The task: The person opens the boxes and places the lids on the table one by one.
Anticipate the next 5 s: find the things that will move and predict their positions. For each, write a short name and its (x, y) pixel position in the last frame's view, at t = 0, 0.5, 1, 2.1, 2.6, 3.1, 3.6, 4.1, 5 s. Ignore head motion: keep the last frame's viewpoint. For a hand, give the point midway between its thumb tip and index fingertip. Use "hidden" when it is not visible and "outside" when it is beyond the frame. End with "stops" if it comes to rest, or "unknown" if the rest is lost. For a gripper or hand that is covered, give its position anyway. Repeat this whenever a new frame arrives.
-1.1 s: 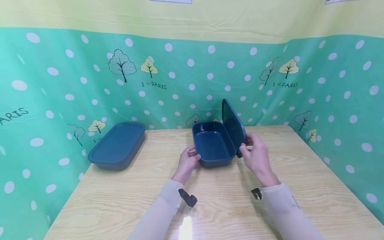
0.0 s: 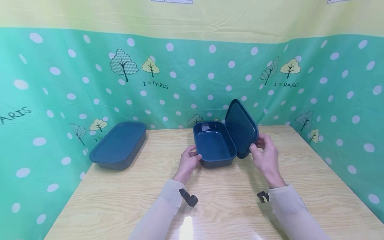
dark blue plastic lid: (241, 128) (244, 129) (248, 130) (251, 133) (252, 135) (252, 136) (252, 138) (252, 140) (251, 142)
right hand: (254, 141) (259, 142) (262, 144) (267, 147) (267, 148) (268, 150) (268, 151) (270, 153) (270, 156)

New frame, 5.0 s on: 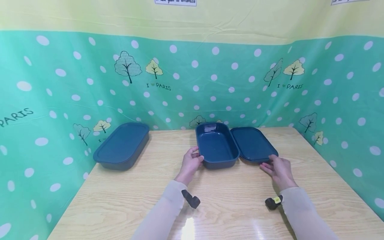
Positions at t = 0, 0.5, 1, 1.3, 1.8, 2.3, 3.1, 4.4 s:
left hand: (198, 153) (199, 153) (199, 153) (199, 153) (198, 152) (192, 152) (176, 150) (144, 152)
right hand: (274, 157) (274, 156) (269, 155) (268, 154) (260, 150) (248, 145) (231, 137) (192, 136)

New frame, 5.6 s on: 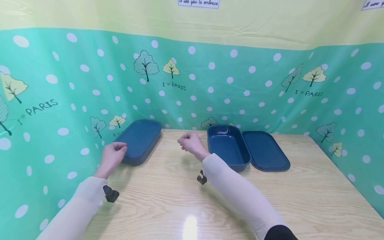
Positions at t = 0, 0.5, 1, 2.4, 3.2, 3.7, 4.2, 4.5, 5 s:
dark blue plastic lid: (136, 139) (136, 139) (137, 138) (138, 138) (142, 138) (145, 139) (148, 139) (150, 139) (154, 140)
dark blue plastic box: (138, 158) (138, 158) (138, 158) (135, 159) (139, 159) (143, 160) (146, 160) (148, 161) (151, 161)
left hand: (121, 146) (115, 143) (111, 142) (110, 144) (114, 144) (117, 145) (120, 146) (123, 146) (126, 146)
right hand: (176, 141) (168, 141) (158, 146) (141, 154) (146, 155) (152, 155) (157, 155) (159, 155) (162, 155)

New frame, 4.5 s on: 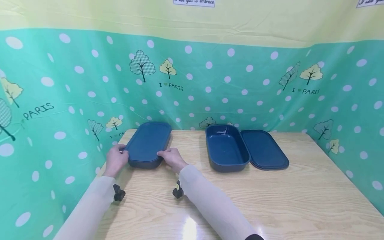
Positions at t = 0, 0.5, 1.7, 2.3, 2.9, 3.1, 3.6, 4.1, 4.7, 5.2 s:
dark blue plastic lid: (148, 141) (151, 141) (158, 142) (161, 142) (163, 142) (164, 142) (166, 142) (168, 142) stops
dark blue plastic box: (146, 163) (149, 163) (156, 164) (160, 164) (162, 164) (163, 165) (165, 165) (167, 164) stops
left hand: (120, 149) (124, 148) (132, 149) (135, 150) (138, 150) (139, 150) (141, 151) (144, 150) stops
right hand: (158, 156) (160, 157) (168, 156) (172, 156) (175, 156) (176, 157) (178, 157) (181, 156) (183, 154) (182, 150)

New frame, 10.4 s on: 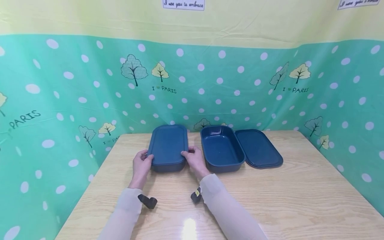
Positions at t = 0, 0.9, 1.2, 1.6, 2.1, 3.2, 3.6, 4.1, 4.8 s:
dark blue plastic box: (168, 167) (169, 167) (169, 168) (171, 167) (173, 167) (177, 167) stops
left hand: (145, 153) (147, 154) (147, 153) (154, 152) (165, 155) (170, 164) stops
right hand: (182, 151) (185, 148) (185, 148) (185, 148) (185, 148) (185, 148) (185, 148) (185, 148) (190, 148)

